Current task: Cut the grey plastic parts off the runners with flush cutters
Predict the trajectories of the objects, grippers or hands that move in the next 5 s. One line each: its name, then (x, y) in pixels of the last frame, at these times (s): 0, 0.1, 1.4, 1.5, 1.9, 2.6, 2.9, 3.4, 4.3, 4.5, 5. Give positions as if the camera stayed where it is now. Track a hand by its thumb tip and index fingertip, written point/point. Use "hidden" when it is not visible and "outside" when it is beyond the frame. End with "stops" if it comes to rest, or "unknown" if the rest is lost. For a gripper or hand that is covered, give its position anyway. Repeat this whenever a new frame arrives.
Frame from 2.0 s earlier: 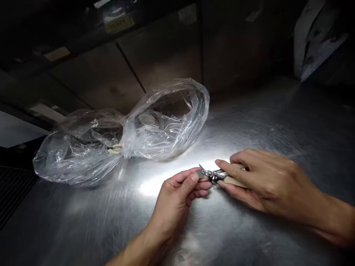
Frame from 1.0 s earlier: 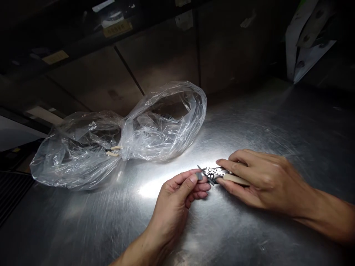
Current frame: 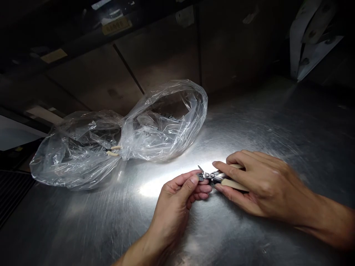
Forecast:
flush cutters with cream handles: (222, 180) (222, 180) (227, 161) (226, 166) (224, 161) (210, 165) (212, 167) (213, 169) (213, 169) (212, 170) (212, 172)
grey plastic runner: (209, 179) (209, 179) (209, 179) (209, 179) (209, 170) (195, 170) (197, 168) (194, 166) (198, 181) (199, 182) (198, 185)
small grey plastic part: (200, 178) (200, 178) (192, 176) (187, 175) hidden hidden hidden hidden hidden hidden hidden
small grey plastic part: hidden hidden hidden hidden hidden (200, 183) (197, 180) (190, 175) stops
left hand: (200, 175)/(203, 172) (199, 175)/(204, 172) (192, 174)/(196, 169) (187, 173)/(190, 170) (202, 187)/(207, 186) (200, 182)/(202, 176) (196, 178)/(198, 172) (188, 175)/(191, 169) (190, 172)/(197, 179) stops
right hand: (222, 183)/(215, 166) (223, 183)/(216, 167) (225, 168)/(221, 159) (223, 176)/(220, 166) (215, 177)/(215, 169) (198, 175)/(200, 171) (208, 175)/(202, 167) (216, 175)/(204, 166) (216, 167)/(207, 158) (214, 169)/(205, 160) (215, 168)/(206, 161)

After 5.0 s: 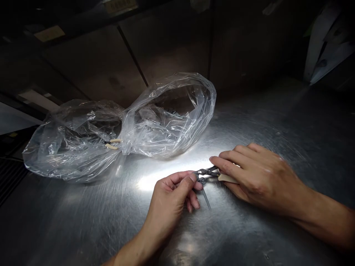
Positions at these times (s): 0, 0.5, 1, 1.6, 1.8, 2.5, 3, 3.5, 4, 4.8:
flush cutters with cream handles: (217, 174) (217, 174) (217, 175) (218, 175) (218, 175) (223, 167) (223, 176) (226, 184) (223, 178) (222, 181)
grey plastic runner: (202, 185) (202, 186) (202, 186) (202, 186) (202, 186) (202, 186) (194, 167) (208, 175) (206, 172) (207, 176)
left hand: (197, 172)/(201, 181) (198, 174)/(201, 181) (198, 174)/(201, 181) (198, 175)/(201, 181) (199, 175)/(202, 182) (198, 174)/(201, 180) (198, 174)/(191, 166) (198, 176)/(196, 168) (197, 176)/(194, 172) (195, 177)/(197, 176)
right hand: (221, 170)/(212, 162) (221, 170)/(212, 163) (221, 170)/(213, 164) (222, 171)/(214, 165) (221, 170)/(214, 166) (225, 168)/(219, 161) (222, 183)/(213, 182) (228, 189)/(214, 189) (221, 186)/(208, 172) (225, 180)/(208, 171)

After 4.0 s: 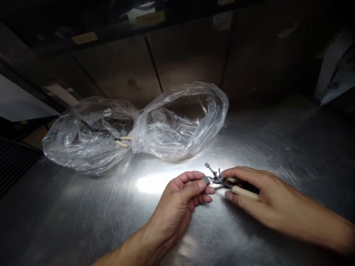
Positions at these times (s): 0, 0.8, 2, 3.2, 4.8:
flush cutters with cream handles: (232, 186) (231, 188) (233, 189) (223, 178) (233, 164)
small grey plastic part: (206, 180) (208, 185) (209, 185) hidden (213, 192)
left hand: (208, 181)/(205, 176) (207, 181)/(208, 180) (208, 183)/(209, 179) (211, 185)/(208, 178) (216, 189)/(216, 190)
right hand: (230, 193)/(217, 179) (234, 188)/(219, 177) (234, 190)/(228, 194) (219, 184)/(211, 176) (236, 168)/(224, 160)

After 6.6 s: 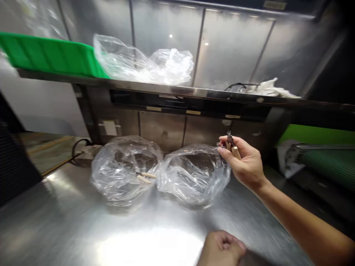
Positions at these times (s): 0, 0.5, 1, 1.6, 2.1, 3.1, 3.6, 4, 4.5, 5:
flush cutters with cream handles: (232, 146) (259, 185) (255, 185) (252, 185) (253, 187) (248, 188) (250, 189) (254, 188) (259, 188) (265, 204)
grey plastic runner: (222, 146) (252, 185) hidden hidden hidden hidden (250, 193) (252, 193) (251, 190) (251, 190)
small grey plastic part: hidden hidden hidden hidden hidden hidden hidden (238, 224) (237, 234) (240, 234)
left hand: (246, 249)/(243, 253) (231, 216)/(221, 224) (203, 157)/(204, 160) (200, 153)/(199, 155) (205, 153)/(202, 155) (172, 153)/(170, 155) (223, 176)/(232, 179) (242, 231)/(243, 219) (244, 238)/(243, 232) (247, 240)/(243, 233)
right hand: (220, 149)/(221, 141) (254, 186)/(253, 182) (256, 189)/(250, 184) (253, 189)/(247, 184) (254, 189)/(247, 185) (249, 192)/(245, 186) (253, 194)/(247, 185) (253, 191)/(248, 184) (256, 189)/(253, 181) (257, 204)/(253, 196)

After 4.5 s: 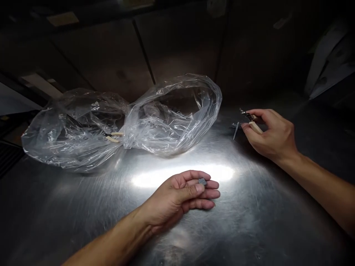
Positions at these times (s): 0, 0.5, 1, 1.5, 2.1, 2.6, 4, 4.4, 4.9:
flush cutters with cream handles: (252, 122) (249, 143) (233, 192) (227, 190) (228, 175) (228, 176) (224, 170) (224, 171) (220, 179)
small grey plastic part: (202, 182) (203, 183) (205, 187) (208, 188) (206, 186) (206, 189) (202, 181) (202, 181) (196, 179)
left hand: (208, 186)/(211, 178) (210, 189)/(209, 180) (213, 196)/(210, 185) (216, 200)/(208, 185) (213, 191)/(209, 181) (212, 194)/(210, 186) (208, 185)/(204, 176) (210, 188)/(204, 177) (204, 185)/(199, 175)
right hand: (246, 124)/(244, 114) (238, 145)/(234, 136) (226, 194)/(213, 185) (221, 194)/(209, 186) (212, 184)/(209, 176) (212, 184)/(208, 177) (210, 182)/(208, 177) (210, 182)/(207, 178) (223, 181)/(211, 177)

